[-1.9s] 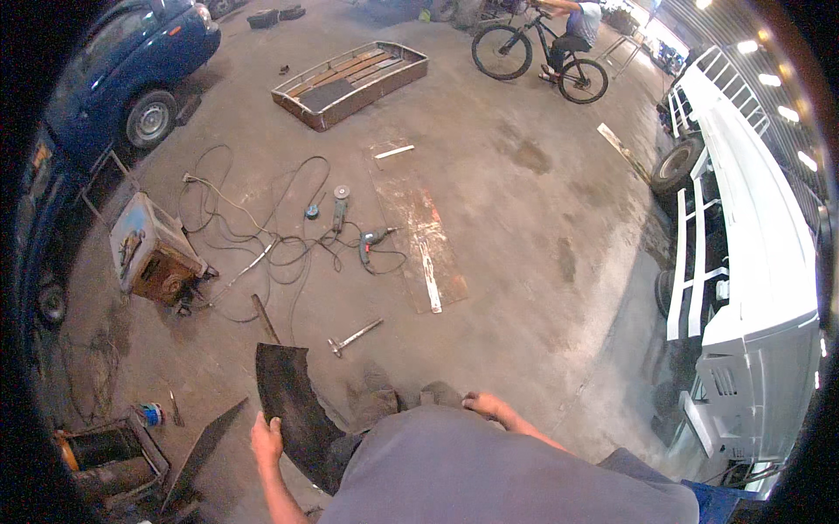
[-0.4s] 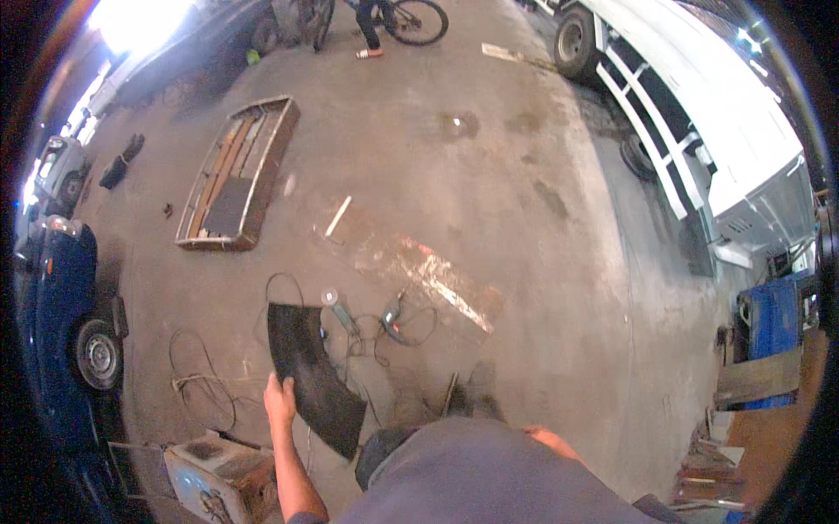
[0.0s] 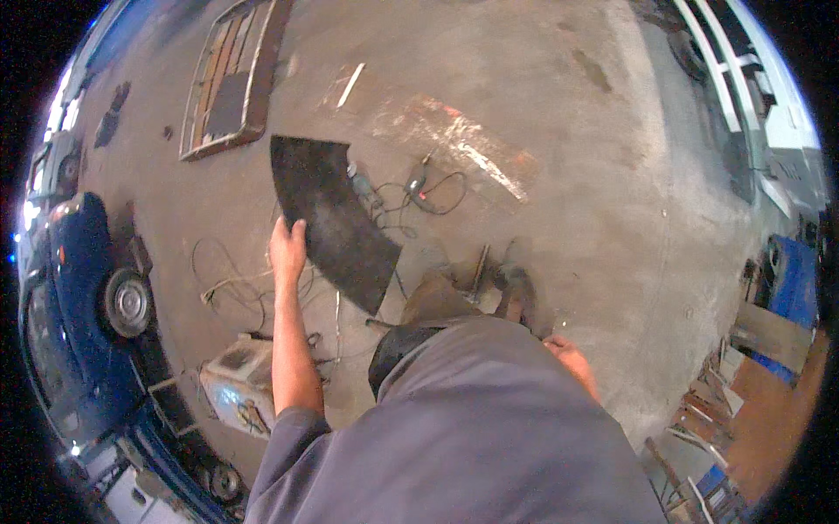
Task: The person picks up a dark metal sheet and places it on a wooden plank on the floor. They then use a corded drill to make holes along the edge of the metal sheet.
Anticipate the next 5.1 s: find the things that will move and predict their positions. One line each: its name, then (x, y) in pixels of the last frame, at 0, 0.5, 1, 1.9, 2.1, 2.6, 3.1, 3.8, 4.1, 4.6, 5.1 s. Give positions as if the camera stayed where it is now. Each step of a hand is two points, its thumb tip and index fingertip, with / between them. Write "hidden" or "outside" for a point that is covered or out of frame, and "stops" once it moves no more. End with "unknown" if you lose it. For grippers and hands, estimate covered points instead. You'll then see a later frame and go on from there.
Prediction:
dark sheet with jagged edge: (330, 225) (384, 218) (460, 255) (508, 264) (509, 257) (504, 226) (526, 295) (605, 398) (613, 396) (618, 385) (618, 383)
handful of small metal bolts: hidden hidden hidden (656, 200) (641, 190) hidden hidden (569, 307) (525, 353) (523, 381) (523, 392)
left hand: (300, 221)/(294, 214) (342, 222)/(337, 219) (428, 263)/(417, 257) (499, 280)/(478, 292) (497, 269)/(478, 281) (497, 235)/(481, 240) (536, 299)/(527, 303) (596, 407)/(594, 410) (623, 405)/(622, 408) (639, 389)/(639, 389) (641, 385)/(641, 384)
right hand: (545, 346)/(544, 348) (596, 309)/(593, 310) (636, 295)/(631, 295) (649, 196)/(644, 197) (633, 184)/(628, 186) (589, 166)/(582, 164) (608, 191)/(604, 193) (556, 306)/(554, 301) (521, 353)/(519, 352) (524, 377)/(525, 377) (528, 380)/(519, 380)

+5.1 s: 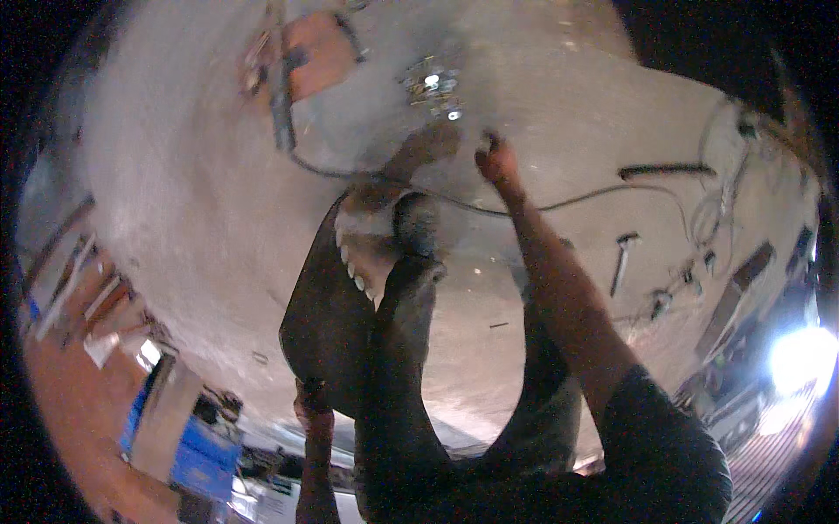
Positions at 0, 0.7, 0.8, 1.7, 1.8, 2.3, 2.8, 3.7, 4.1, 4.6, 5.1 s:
dark sheet with jagged edge: (323, 314) (385, 421) (434, 454) (685, 417) (682, 408) (667, 366) (670, 346) (682, 325) (683, 318) stops
shiny flat metal strip: (619, 347) (619, 347) (619, 347) (619, 347) (619, 347) (619, 347) (619, 347) (619, 347) (620, 357) (614, 368) (616, 367)
left hand: (319, 384)/(311, 375) (349, 465)/(327, 441) (396, 491)/(375, 472) (698, 422)/(708, 404) (698, 412)/(707, 394) (685, 375)/(693, 359) (702, 370)/(711, 353) (715, 347)/(720, 331) stops
right hand: (477, 151)/(487, 132) (516, 440)/(520, 425) (512, 450)/(516, 436) (546, 455)/(543, 448) (550, 446)/(547, 439) (569, 375)/(565, 368) (575, 357)/(572, 352) (585, 328)/(589, 335) (583, 340)/(583, 342) (584, 358)/(588, 349) (583, 354)/(585, 352)

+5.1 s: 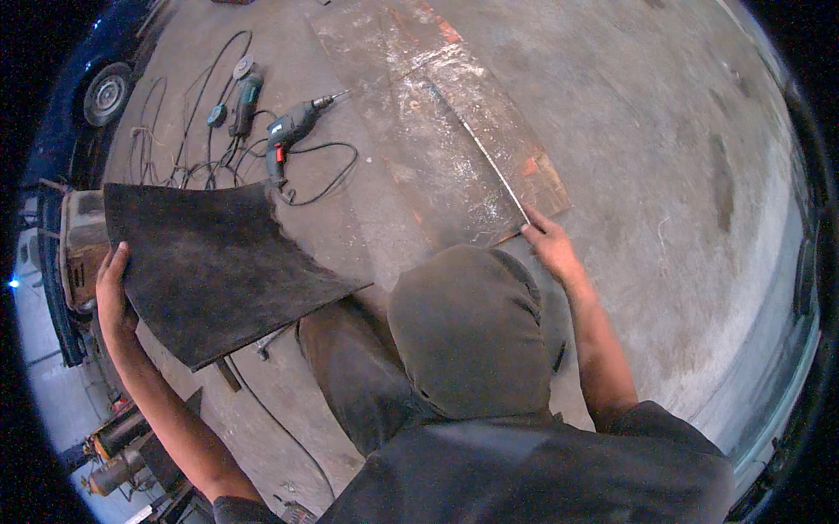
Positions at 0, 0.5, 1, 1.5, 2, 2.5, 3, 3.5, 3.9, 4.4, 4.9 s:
dark sheet with jagged edge: (216, 266) (209, 270) (214, 242) (361, 162) (384, 176) (212, 201) (290, 34) (375, 44) (192, 83) (225, 217) (314, 223)
shiny flat metal strip: (482, 149) (479, 167) (495, 180) (486, 168) (528, 162) (464, 163) (414, 183) stops
left hand: (121, 244)/(131, 239) (115, 242)/(124, 239) (123, 201)/(136, 200) (312, 51)/(306, 54) (407, 110)/(402, 108) (129, 131)/(145, 129) unknown
right hand: (526, 230)/(527, 210) (531, 232)/(537, 214) (529, 228)/(518, 223) (540, 225)/(536, 212) (562, 241)/(559, 228) (518, 232)/(513, 220) (492, 242)/(496, 228) (449, 112)/(483, 49) unknown

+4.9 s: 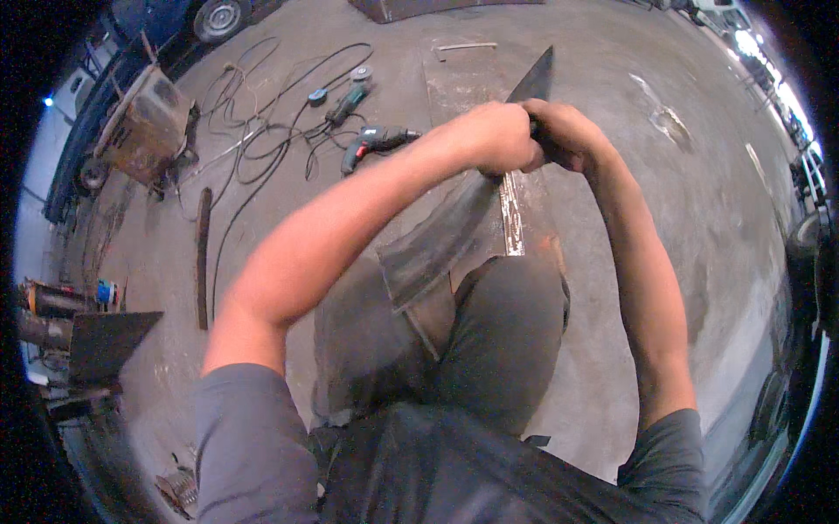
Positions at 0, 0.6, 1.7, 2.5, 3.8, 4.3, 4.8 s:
dark sheet with jagged edge: (459, 216) (514, 169) (465, 222) (436, 208) (432, 210) (423, 217) (426, 223)
left hand: (531, 160)/(515, 150) (398, 247)/(442, 251) (502, 288)/(497, 306) (483, 252)/(493, 266) (496, 205)/(481, 186) (513, 203)/(492, 177) (520, 204)/(496, 179)
right hand: (521, 103)/(511, 118) (565, 114)/(548, 121) (544, 182)/(539, 191) (506, 309)/(527, 294) (513, 283)/(528, 269) (502, 297)/(518, 286) (515, 299)/(527, 291)

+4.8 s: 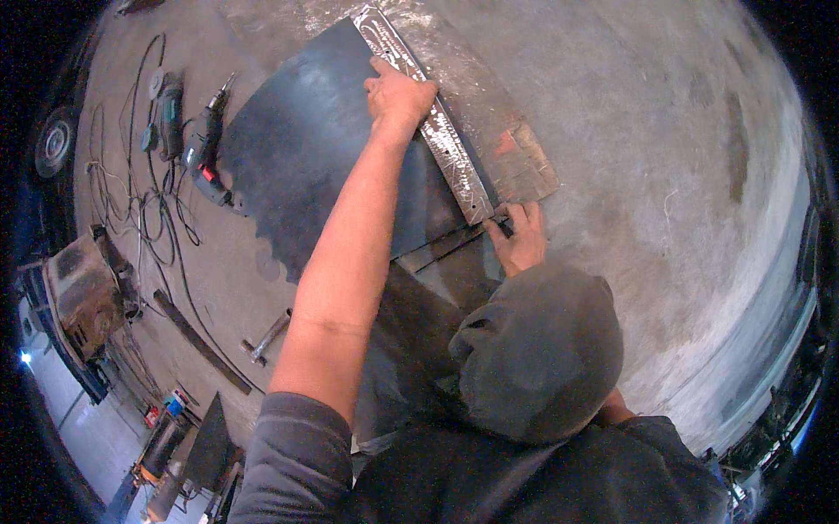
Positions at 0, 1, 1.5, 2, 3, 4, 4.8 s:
left hand: (433, 84)/(376, 69) (418, 65)/(374, 50) (423, 67)/(379, 50) (420, 66)/(382, 51) (417, 60)/(369, 43) (423, 70)/(384, 52) (429, 70)/(388, 53)

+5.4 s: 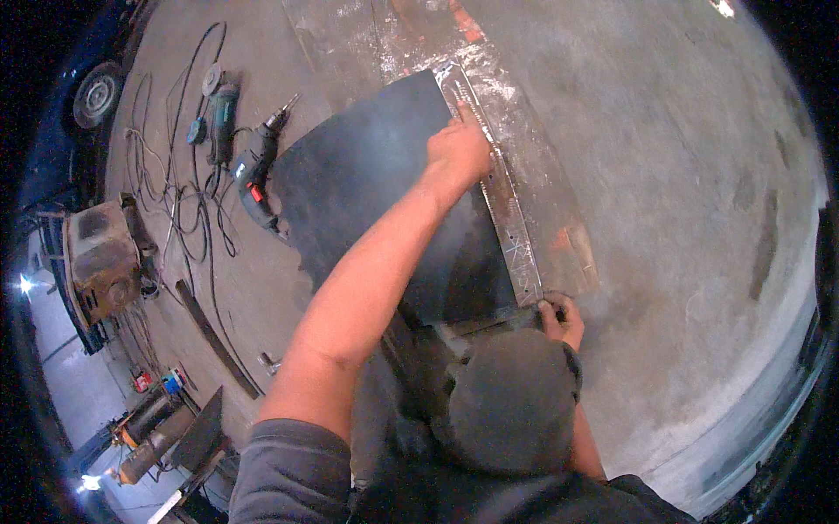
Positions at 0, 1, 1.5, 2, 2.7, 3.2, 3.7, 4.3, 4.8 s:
shiny flat metal strip: (496, 186) (471, 153) (457, 173) (480, 203) (463, 212) stops
corded drill with red trigger: (256, 160) (256, 160) (256, 160) (256, 160) (269, 158) (180, 197) (39, 324) hidden hidden
left hand: (482, 146)/(457, 104) (479, 147)/(465, 112) (480, 144)/(467, 110) (496, 146)/(470, 103) (284, 162)/(261, 132) (208, 196)/(183, 177) unknown
right hand: (545, 305)/(548, 301) (546, 257)/(564, 230) (548, 260)/(564, 239) (587, 321)/(599, 305) (491, 489)/(499, 483) (600, 491)/(608, 480) outside outside/(126, 433) unknown

